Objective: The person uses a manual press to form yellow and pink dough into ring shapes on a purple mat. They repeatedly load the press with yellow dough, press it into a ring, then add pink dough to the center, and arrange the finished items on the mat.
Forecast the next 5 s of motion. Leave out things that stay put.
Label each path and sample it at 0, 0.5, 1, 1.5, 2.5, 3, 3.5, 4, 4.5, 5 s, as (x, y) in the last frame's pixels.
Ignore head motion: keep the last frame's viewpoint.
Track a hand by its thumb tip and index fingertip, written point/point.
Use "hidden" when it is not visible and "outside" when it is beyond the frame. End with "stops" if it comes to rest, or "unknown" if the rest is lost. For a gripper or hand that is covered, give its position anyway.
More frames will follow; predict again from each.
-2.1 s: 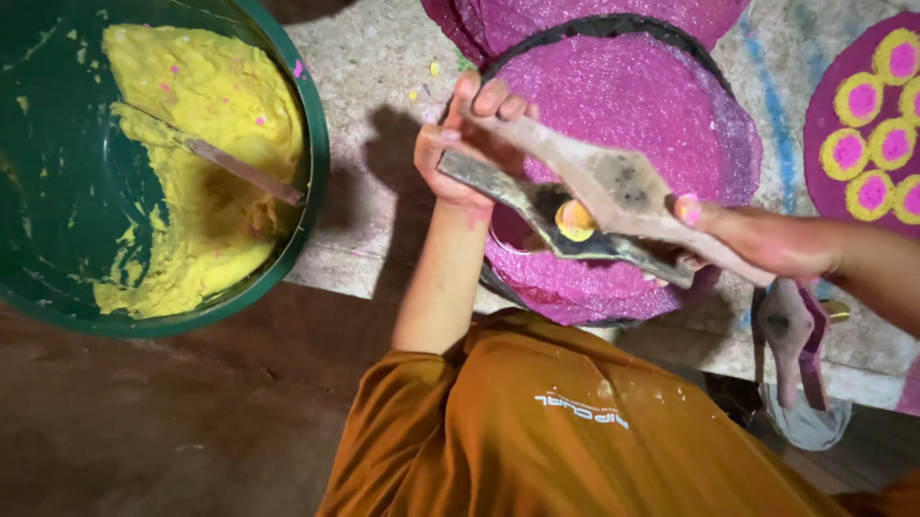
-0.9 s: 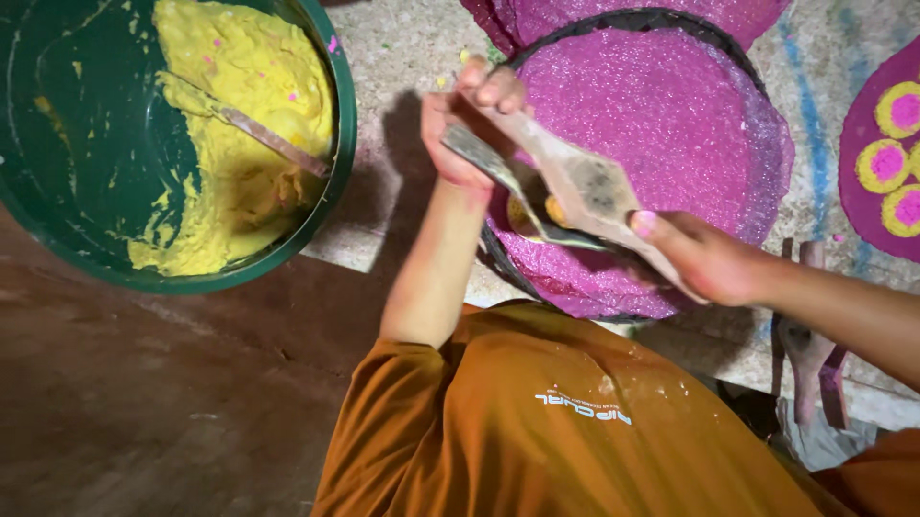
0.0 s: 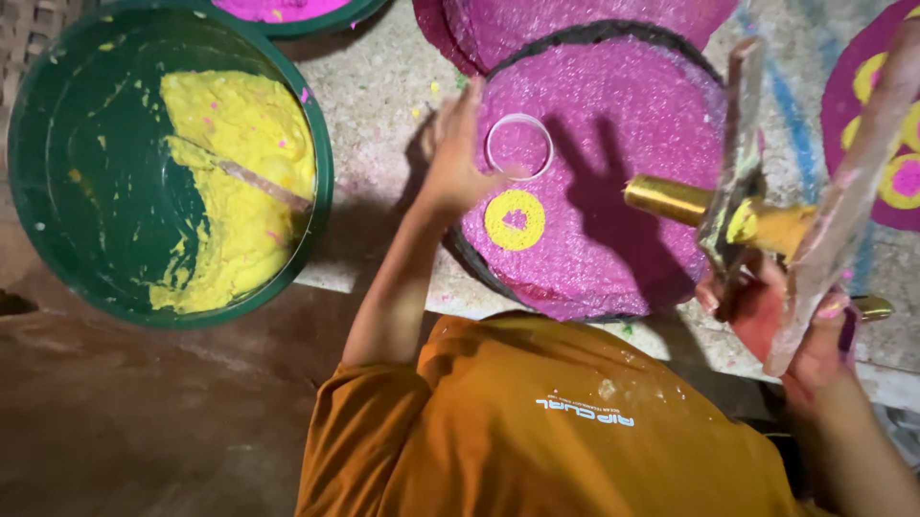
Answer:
wooden dough press with brass barrel: (769, 225) (743, 214) (588, 241) (531, 168) (544, 173) (715, 165) (730, 162) (562, 109) (565, 102) (535, 114)
thin white ring mold: (519, 146) (513, 169) (506, 186) (506, 186) (506, 186) (514, 192) (539, 133) stops
left hand: (512, 174)/(469, 92) (499, 208)/(498, 200) (428, 127)/(521, 80) (366, 84)/(401, 99) (406, 94)/(438, 99) (515, 236)/(519, 141) (547, 153)/(539, 69) (409, 11)/(456, 33) (433, 34)/(462, 55) (405, 39)/(439, 60)
right hand: (850, 308)/(723, 247) (838, 302)/(703, 243) (672, 254)/(642, 266) (589, 172)/(590, 225) (604, 180)/(612, 208) (807, 212)/(731, 222) (803, 203)/(733, 205) (623, 113)/(629, 163) (614, 107)/(637, 141) (585, 123)/(589, 138)

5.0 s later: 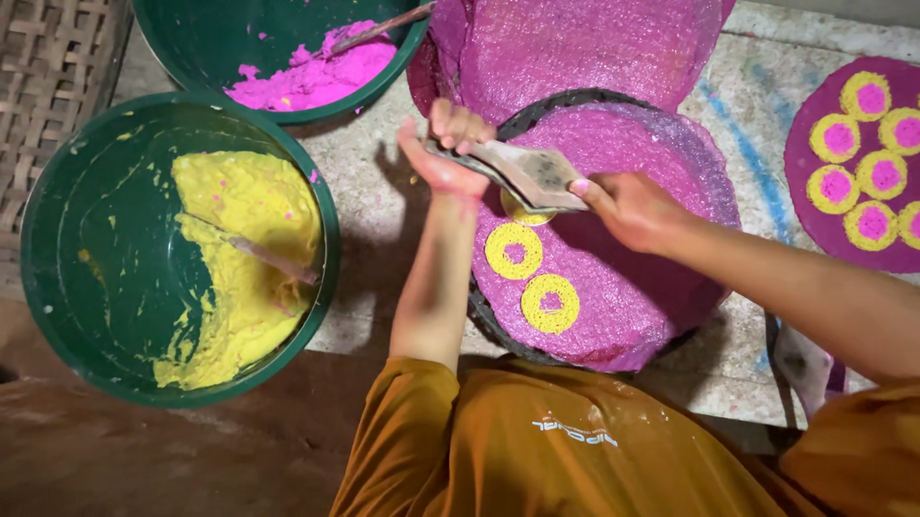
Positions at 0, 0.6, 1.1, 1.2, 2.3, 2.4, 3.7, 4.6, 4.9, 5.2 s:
wooden dough press with brass barrel: (529, 178) (773, 212) (689, 326) (653, 448) outside (122, 484) (23, 366) (1, 358) (46, 349) outside
thin white ring mold: (529, 198) (536, 196) (542, 158) stops
flat dough spatula smeared with yellow: (254, 250) (254, 250) (254, 250) (254, 250) hidden hidden (183, 299) (221, 283) (177, 274) (231, 278)
left hand: (408, 117)/(439, 134) (556, 224)/(520, 147) (676, 404)/(701, 312) outside/(666, 463) outside outside/(138, 507) (64, 385)/(8, 337) (2, 346)/outside (86, 350)/outside outside
right hand: (576, 185)/(580, 196) (832, 265)/(757, 264) (722, 395)/(739, 368) (723, 502)/(752, 435) (238, 358)/(171, 402) (155, 358)/(26, 401) (109, 388)/(66, 368) (170, 348)/(156, 327) (132, 355)/(132, 336) (174, 354)/(165, 336)

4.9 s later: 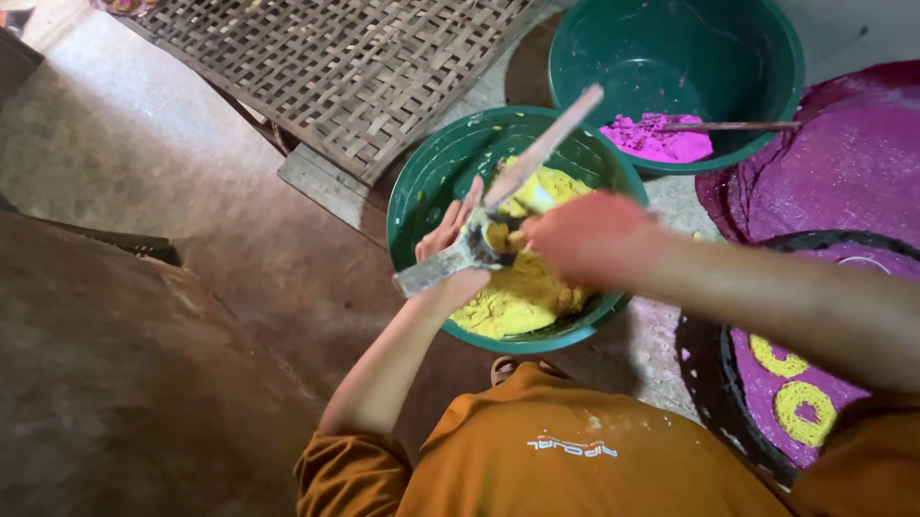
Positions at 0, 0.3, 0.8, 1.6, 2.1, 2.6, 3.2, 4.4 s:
wooden dough press with brass barrel: (489, 230) (382, 221) (653, 307) (896, 410) outside outside (845, 378) (850, 287)
flat dough spatula smeared with yellow: (517, 230) (556, 252) (545, 245) (530, 235) stops
round black tray lined with purple mat: (848, 359) (848, 359) (848, 359) (848, 359) (774, 319) (862, 339) (905, 316) (905, 316)
left hand: (499, 245)/(479, 186) (400, 228)/(391, 207) (613, 358)/(636, 305) (847, 435)/(834, 422) (738, 230)/(744, 223) (742, 369)/(713, 319) (820, 252)/(837, 247) (776, 181)/(790, 198)
right hand: (562, 262)/(554, 250) (595, 277)/(589, 261) (847, 261)/(751, 181) outside outside outside outside/(856, 428) (895, 322)/(866, 348)

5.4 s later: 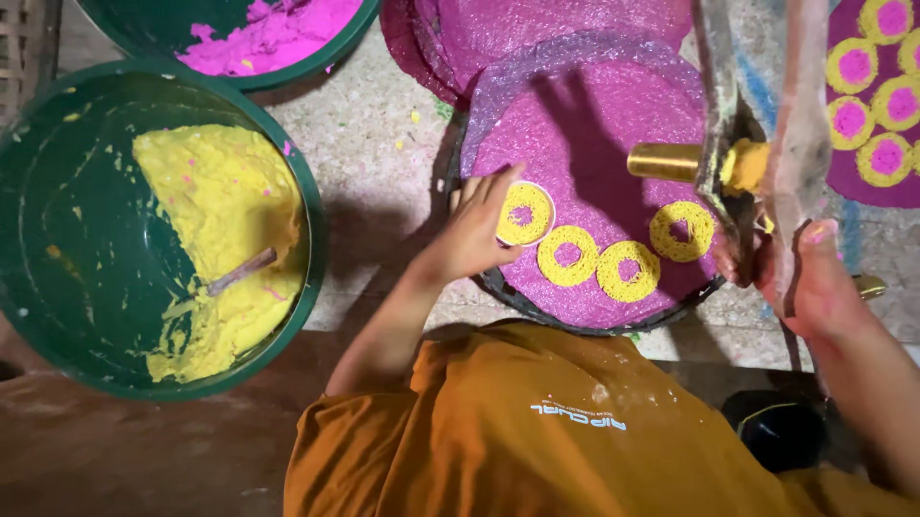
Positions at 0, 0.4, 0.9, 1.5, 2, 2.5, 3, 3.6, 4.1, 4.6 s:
wooden dough press with brass barrel: (740, 165) (736, 169) (574, 138) (565, 111) (566, 134) (734, 135) (774, 176) (632, 333) outside (167, 477)
thin white ring mold: (523, 213) (536, 150) (528, 154) (528, 154) (528, 154) (528, 148) (540, 131) (581, 102) stops
left hand: (522, 249)/(520, 159) (540, 182)/(535, 89) (421, 35)/(461, 62) (429, 25)/(457, 52) (441, 46)/(464, 69) (546, 182)/(514, 101) (557, 161)/(532, 83) (617, 356)/(657, 315) outside/(468, 516) outside/(201, 488)
right hand: (837, 227)/(743, 226) (814, 222)/(736, 238) (630, 146)/(635, 199) (607, 127)/(623, 146) (611, 139)/(623, 170) (794, 182)/(729, 182) (818, 230)/(748, 218) (713, 383)/(736, 322) outside/(587, 516) (215, 337)/(169, 351)

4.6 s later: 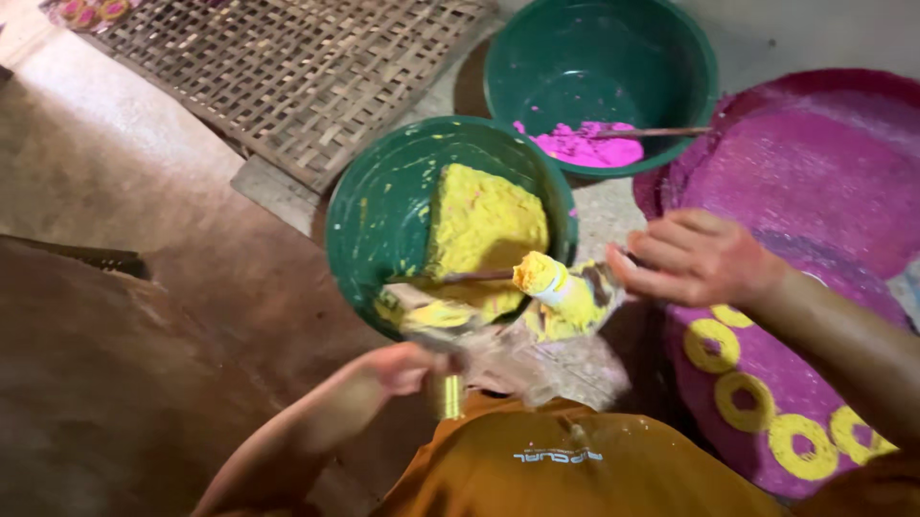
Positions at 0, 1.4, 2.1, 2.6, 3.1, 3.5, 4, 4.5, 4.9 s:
wooden dough press with brass barrel: (496, 330) (340, 258) (338, 247) (416, 255) (367, 221) (379, 216) (410, 229) (330, 218) (326, 187)
flat dough spatula smeared with yellow: (460, 277) (501, 251) (489, 344) (505, 269) (458, 239) (469, 248) (465, 238) (437, 228) (437, 282)
left hand: (470, 367)/(501, 354) (373, 259)/(346, 240) (367, 246)/(342, 228) (424, 267)/(413, 220) (392, 231)/(369, 195) (394, 227)/(372, 188) (412, 236)/(392, 193) (361, 223)/(339, 181) (335, 198)/(316, 172)
right hand: (624, 262)/(611, 250) (528, 252)/(494, 240) (483, 347)/(458, 326) (496, 264)/(478, 254) (491, 261)/(457, 226) (483, 281)/(471, 252) (472, 248)/(470, 242) (474, 250)/(447, 221) (453, 298)/(436, 271)

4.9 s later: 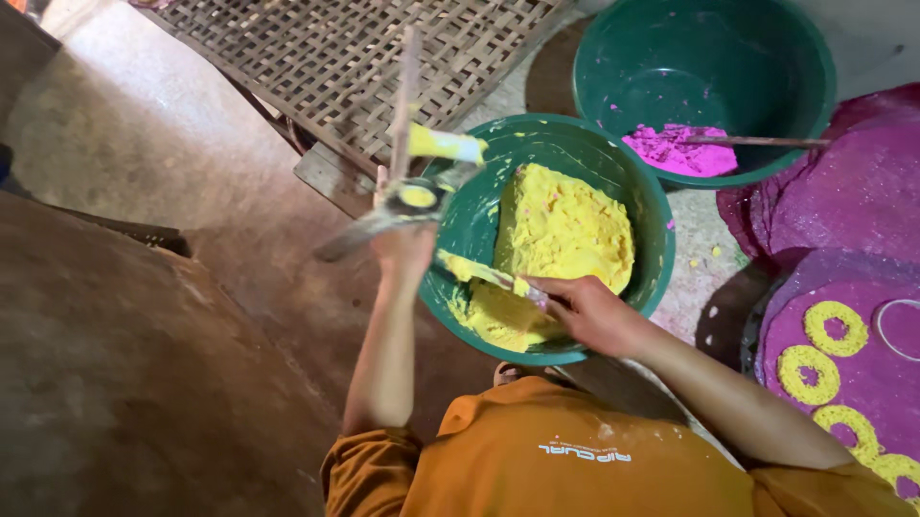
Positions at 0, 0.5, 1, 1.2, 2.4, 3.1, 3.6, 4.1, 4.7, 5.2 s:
wooden dough press with brass barrel: (411, 187) (675, 311) (851, 429) (902, 440) outside (919, 382) (887, 345) (851, 327) (841, 334) outside
thin white ring mold: (903, 327) (903, 327) (903, 327) (903, 327) (797, 335) (789, 342) stops
flat dough spatula smeared with yellow: (510, 283) (492, 256) stops
left hand: (420, 198)/(400, 171) (637, 359)/(658, 313) (854, 468)/(896, 442) (884, 471)/(918, 445) (763, 351)/(785, 330) (845, 332)/(836, 283) (796, 241)/(811, 231) (761, 233)/(770, 239) (755, 227)/(777, 239) (771, 382)/(817, 305)
right hand: (543, 304)/(523, 275) (840, 270)/(810, 176) (878, 483)/outside outside outside outside/(905, 432) outside/(898, 408) (917, 357)/(911, 424) (899, 370)/(868, 416) outside

